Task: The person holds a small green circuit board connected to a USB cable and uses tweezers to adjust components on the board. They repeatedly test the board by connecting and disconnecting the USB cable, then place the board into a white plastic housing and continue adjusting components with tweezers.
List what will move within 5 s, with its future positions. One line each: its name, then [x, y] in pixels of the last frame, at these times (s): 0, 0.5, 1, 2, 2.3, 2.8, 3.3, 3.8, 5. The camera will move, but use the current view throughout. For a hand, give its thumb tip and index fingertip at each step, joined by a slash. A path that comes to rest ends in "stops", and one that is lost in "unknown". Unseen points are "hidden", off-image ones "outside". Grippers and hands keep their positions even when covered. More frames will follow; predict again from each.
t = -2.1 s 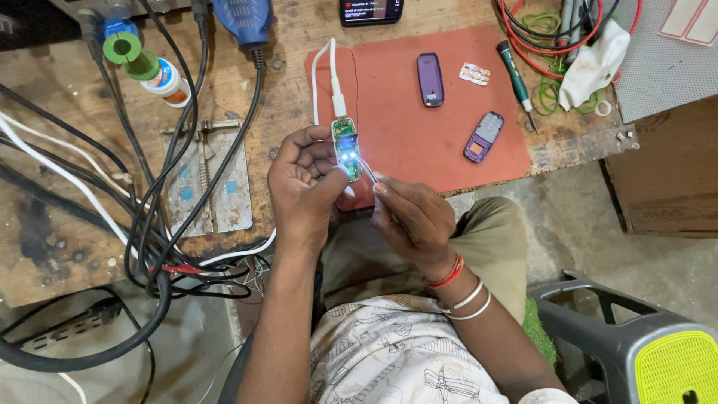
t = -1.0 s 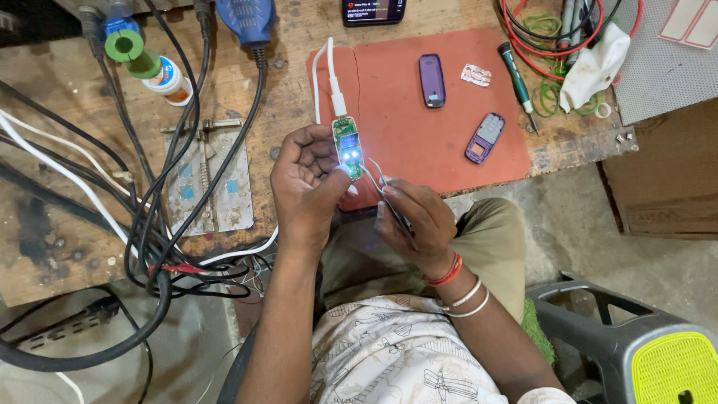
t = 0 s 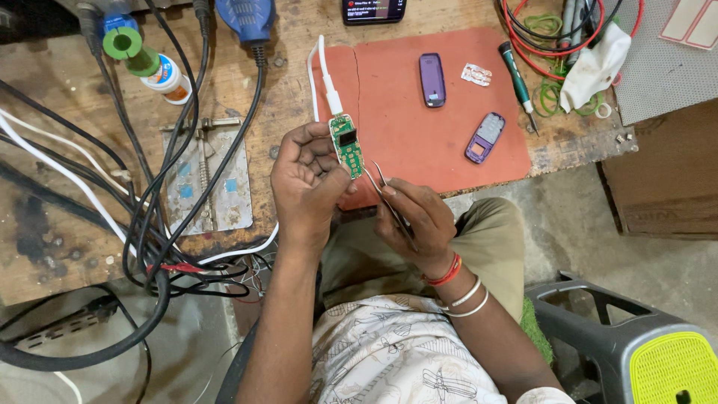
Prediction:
metal tweezers: [389, 202] [390, 202] [391, 203] [389, 204] [388, 204] [387, 203] [389, 206] [395, 144] [371, 110]
right hand: [386, 198]/[390, 189] [384, 198]/[390, 188] [384, 195]/[388, 185] [385, 200]/[391, 190] [385, 199]/[389, 189] [382, 198]/[388, 188] [384, 201]/[389, 192] [382, 150]/[392, 127] [386, 153]/[395, 144]

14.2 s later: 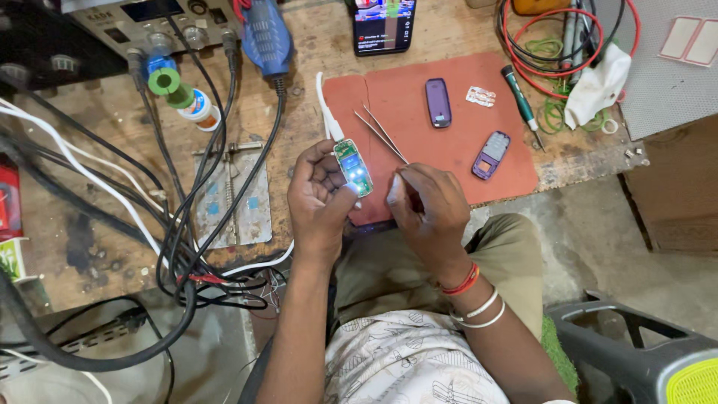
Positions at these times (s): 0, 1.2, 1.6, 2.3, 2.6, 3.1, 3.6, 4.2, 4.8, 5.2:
right hand: [398, 179]/[404, 172] [396, 178]/[402, 171] [396, 178]/[402, 169] [396, 176]/[403, 169] [392, 178]/[400, 169] [391, 177]/[397, 170] [389, 176]/[397, 169] [382, 180]/[382, 156] [369, 184]/[364, 157] [367, 185]/[366, 156]

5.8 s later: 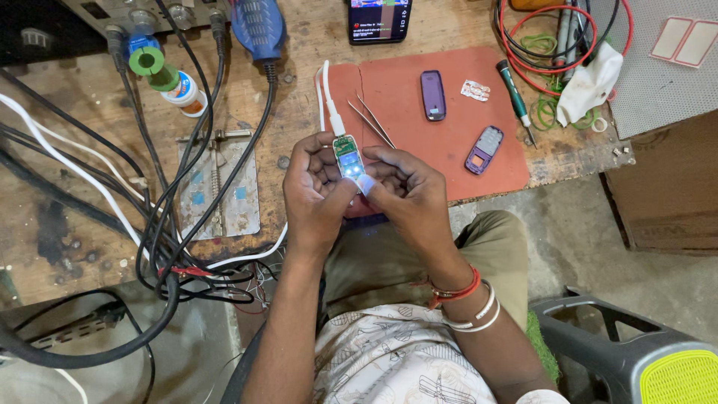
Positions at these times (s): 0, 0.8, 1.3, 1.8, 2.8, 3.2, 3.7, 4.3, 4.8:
metal tweezers: [375, 127] [394, 128] [417, 145] [414, 162] [407, 172] [401, 206] stops
right hand: [367, 181]/[368, 150] [398, 138]/[407, 134] [411, 148]/[425, 144] [406, 153]/[416, 134] [395, 165]/[401, 150] [395, 199]/[397, 195] [388, 199]/[388, 196] stops

